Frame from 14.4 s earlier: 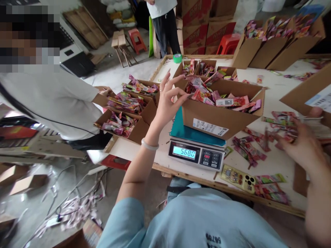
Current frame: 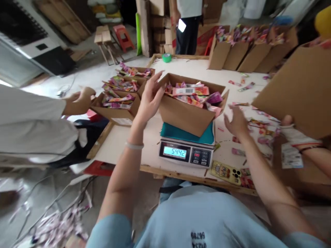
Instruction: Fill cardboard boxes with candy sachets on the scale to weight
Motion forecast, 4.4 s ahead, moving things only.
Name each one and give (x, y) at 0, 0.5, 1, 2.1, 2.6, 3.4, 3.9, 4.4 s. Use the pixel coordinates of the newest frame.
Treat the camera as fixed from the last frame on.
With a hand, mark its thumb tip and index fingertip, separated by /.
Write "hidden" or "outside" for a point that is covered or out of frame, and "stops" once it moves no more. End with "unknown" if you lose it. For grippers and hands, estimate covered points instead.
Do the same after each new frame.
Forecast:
open cardboard box of candy sachets: (192, 105) (180, 110) (184, 105) (192, 112) (192, 112) (187, 113) (122, 117) (123, 115)
left hand: (164, 84)/(166, 72) (160, 88)/(167, 62) (157, 84)/(157, 80) (126, 100)/(128, 87) (147, 94)/(150, 86) (166, 113)/(172, 116) (119, 118)/(129, 115) (115, 127)/(109, 125)
right hand: (227, 113)/(229, 106) (216, 101)/(212, 94) (219, 121)/(232, 115) unknown

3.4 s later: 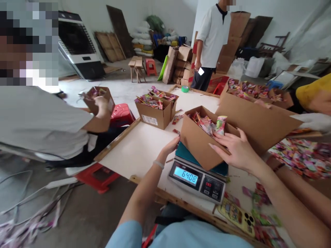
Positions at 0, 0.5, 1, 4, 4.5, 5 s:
open cardboard box of candy sachets: (206, 138) (146, 127) (150, 126) stops
left hand: (184, 134)/(187, 137) (142, 128)/(148, 127) (134, 134)/(128, 132) (207, 120)/(211, 109) (204, 121)/(208, 110) (197, 121)/(200, 111)
right hand: (213, 147)/(210, 142) (140, 126)/(148, 129) (195, 193)/(188, 189) unknown

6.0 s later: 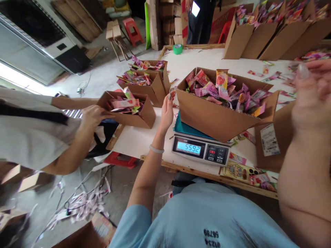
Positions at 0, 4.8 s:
left hand: (168, 97)/(175, 92) (151, 116)/(157, 111)
right hand: (297, 77)/(301, 67) (224, 131)/(223, 129)

